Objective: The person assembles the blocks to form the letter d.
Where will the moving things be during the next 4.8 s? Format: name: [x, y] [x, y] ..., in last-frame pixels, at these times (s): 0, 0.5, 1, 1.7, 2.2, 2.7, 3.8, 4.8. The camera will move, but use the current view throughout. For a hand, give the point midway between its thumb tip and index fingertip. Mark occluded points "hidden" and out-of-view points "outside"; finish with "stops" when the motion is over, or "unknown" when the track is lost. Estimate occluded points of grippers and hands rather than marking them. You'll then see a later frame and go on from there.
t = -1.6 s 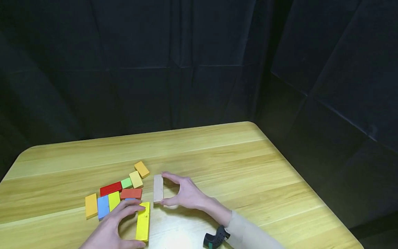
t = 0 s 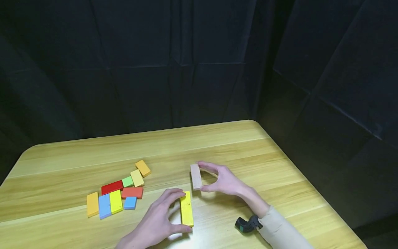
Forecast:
long yellow block: [187, 208] [195, 206] [201, 204] stops
left hand: [197, 207] [206, 203] [210, 202] [208, 201] stops
right hand: [206, 173] [213, 171] [213, 172] [211, 173] [209, 174] [207, 175] [208, 180] [206, 184]

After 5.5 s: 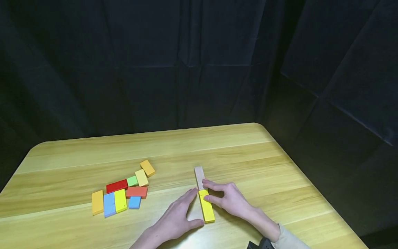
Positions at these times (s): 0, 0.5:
left hand: [208, 200] [194, 196]

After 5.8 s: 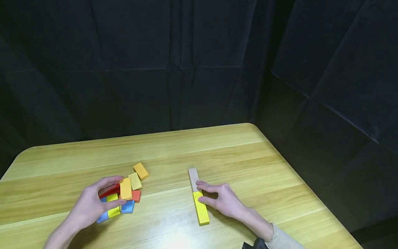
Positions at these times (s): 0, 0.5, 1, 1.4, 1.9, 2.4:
orange block: [126, 189] [139, 184] [152, 182] [160, 180] [169, 176] [176, 172]
left hand: [136, 186] [149, 182] [161, 179] [169, 178] [177, 173] [183, 169]

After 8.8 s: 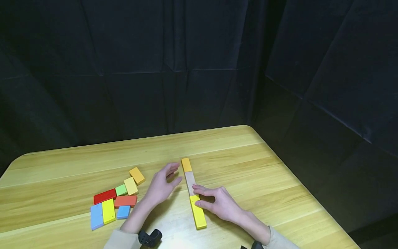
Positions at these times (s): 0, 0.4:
left hand: [189, 168] [182, 173]

